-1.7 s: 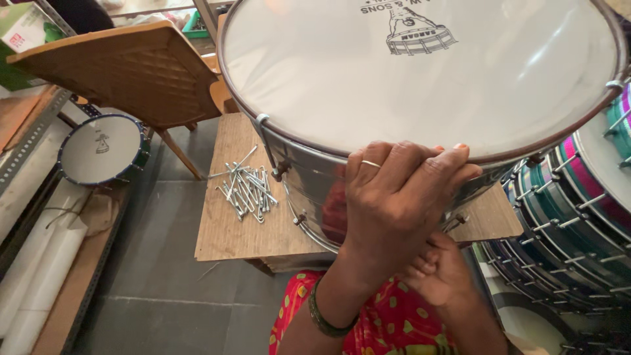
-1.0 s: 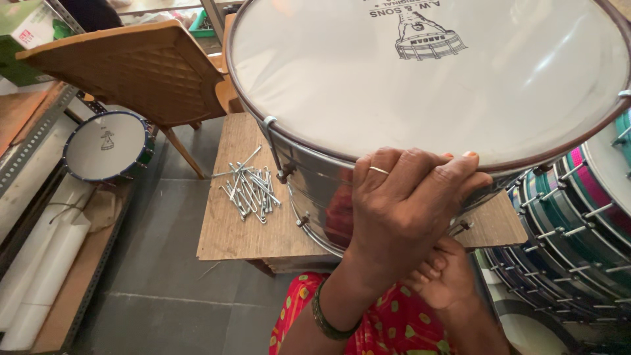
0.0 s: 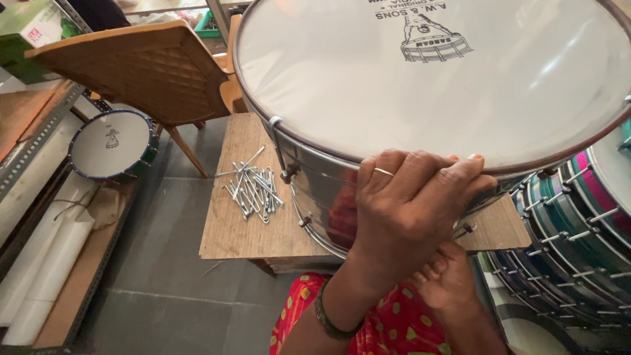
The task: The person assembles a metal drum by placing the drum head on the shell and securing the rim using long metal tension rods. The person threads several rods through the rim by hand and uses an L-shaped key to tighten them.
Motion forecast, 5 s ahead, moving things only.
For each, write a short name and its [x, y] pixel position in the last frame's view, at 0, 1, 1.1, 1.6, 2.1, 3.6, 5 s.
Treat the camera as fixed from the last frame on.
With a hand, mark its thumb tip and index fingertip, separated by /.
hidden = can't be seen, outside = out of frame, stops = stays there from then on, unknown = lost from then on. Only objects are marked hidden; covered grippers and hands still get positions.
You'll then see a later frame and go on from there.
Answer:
large steel drum with white head: [428, 104] [428, 104] [428, 104] [428, 104] [428, 104] [406, 124] [400, 121]
left hand: [486, 178]/[475, 159] [486, 178]/[474, 155] [487, 177]/[472, 161] [485, 181]/[471, 166] [488, 184]/[475, 170] [254, 121]/[255, 122] [243, 106]/[240, 86]
right hand: [437, 235]/[441, 250] [437, 231]/[447, 254] [437, 231]/[445, 256] [434, 231]/[439, 252] [435, 230]/[435, 242] [534, 171]/[542, 159] [533, 174]/[537, 165]

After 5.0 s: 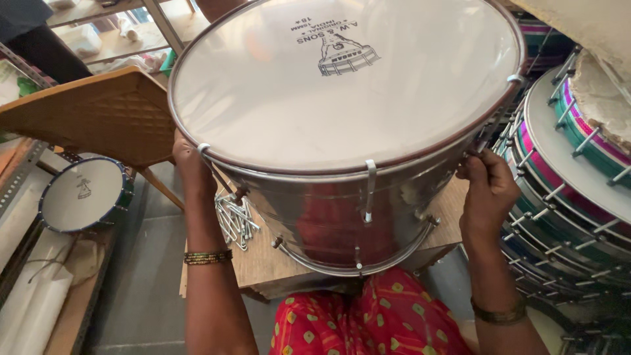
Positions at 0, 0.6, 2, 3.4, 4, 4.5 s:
large steel drum with white head: [345, 128] [351, 129] [373, 128] [379, 115] [362, 120] [363, 120]
left hand: [201, 134]/[196, 116] [191, 129]/[197, 124] [227, 165]/[221, 161] [190, 167]/[197, 162] [199, 71]/[181, 57] [195, 90]/[203, 72]
right hand: [472, 159]/[474, 151] [471, 162]/[479, 154] [503, 109]/[486, 100] [530, 64]/[514, 53] [378, 168]/[403, 130] [400, 166]/[406, 142]

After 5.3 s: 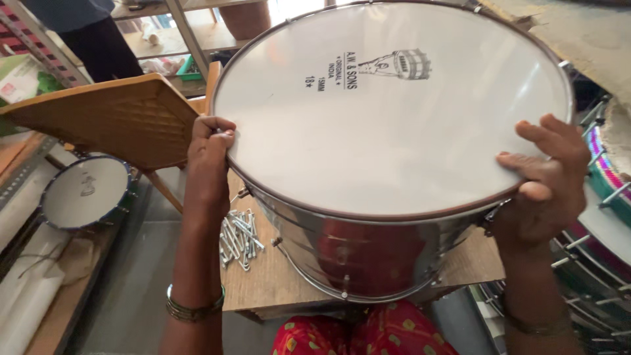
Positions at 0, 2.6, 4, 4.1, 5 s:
hooked metal tension rod: hidden hidden [357, 39] [358, 45] [361, 51]
left hand: [226, 133]/[230, 125] [233, 251]/[229, 259] [398, 72]/[384, 79] [389, 65]/[379, 75] [382, 61]/[372, 58]

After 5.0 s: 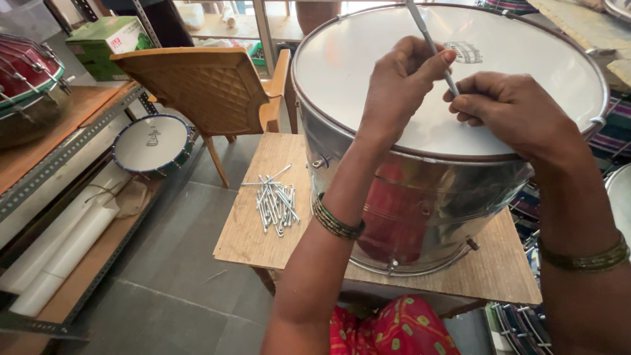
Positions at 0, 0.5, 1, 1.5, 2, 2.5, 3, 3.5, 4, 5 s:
hooked metal tension rod: [432, 46] [424, 51] [426, 49] [420, 55] [394, 34] [407, 66] [498, 98] [489, 112] [487, 152] [450, 179]
small metal barrel nut: hidden hidden hidden hidden hidden hidden hidden [543, 142] [540, 165] [489, 191]
left hand: [450, 55]/[440, 54] [455, 54]/[447, 46] [450, 53]/[445, 38] [445, 56]/[441, 43] [404, 26]/[407, 25] [418, 62]/[408, 29] [519, 101]/[510, 82] [475, 153]/[469, 138] [450, 166]/[450, 147] [419, 146]/[426, 138]
right hand: [459, 102]/[451, 100] [459, 99]/[452, 103] [462, 93]/[453, 100] [463, 93]/[454, 99] [451, 112]/[454, 104] [475, 76]/[472, 78] [561, 81]/[553, 80] [487, 143]/[485, 135] [488, 159]/[490, 151] [451, 185]/[456, 175]

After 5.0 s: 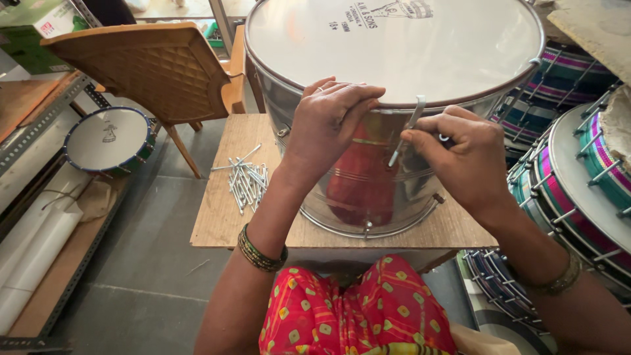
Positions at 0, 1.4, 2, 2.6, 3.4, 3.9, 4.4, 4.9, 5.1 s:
hooked metal tension rod: [407, 130] hidden hidden hidden [394, 145] [396, 146] hidden hidden hidden
small metal barrel nut: [444, 137] [422, 193] hidden hidden [376, 216] [388, 189] [391, 188] hidden hidden
left hand: [373, 99]/[379, 90] [412, 109]/[403, 98] [416, 116]/[408, 105] [412, 114]/[404, 101] [418, 110]/[407, 98] [417, 114]/[406, 101] [418, 111]/[406, 99] stops
right hand: [408, 136]/[412, 126] [393, 195]/[403, 191] [348, 282]/[346, 282] [355, 279]/[355, 278] [386, 214]/[377, 212] [398, 190]/[389, 187] [399, 186]/[387, 184] [401, 179]/[388, 194] [401, 183]/[388, 193]

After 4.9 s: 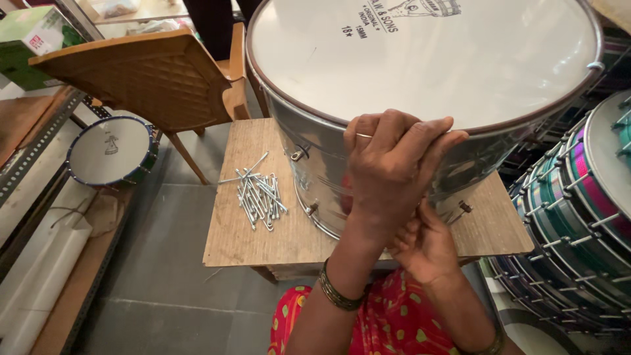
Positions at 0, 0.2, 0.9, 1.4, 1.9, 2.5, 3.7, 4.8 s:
right hand: [428, 196]/[415, 213] [427, 198]/[414, 210] [425, 196]/[415, 212] [431, 195]/[420, 212] [426, 192]/[416, 208] [429, 205]/[414, 225] [419, 205]/[430, 205] [450, 194]/[453, 192]

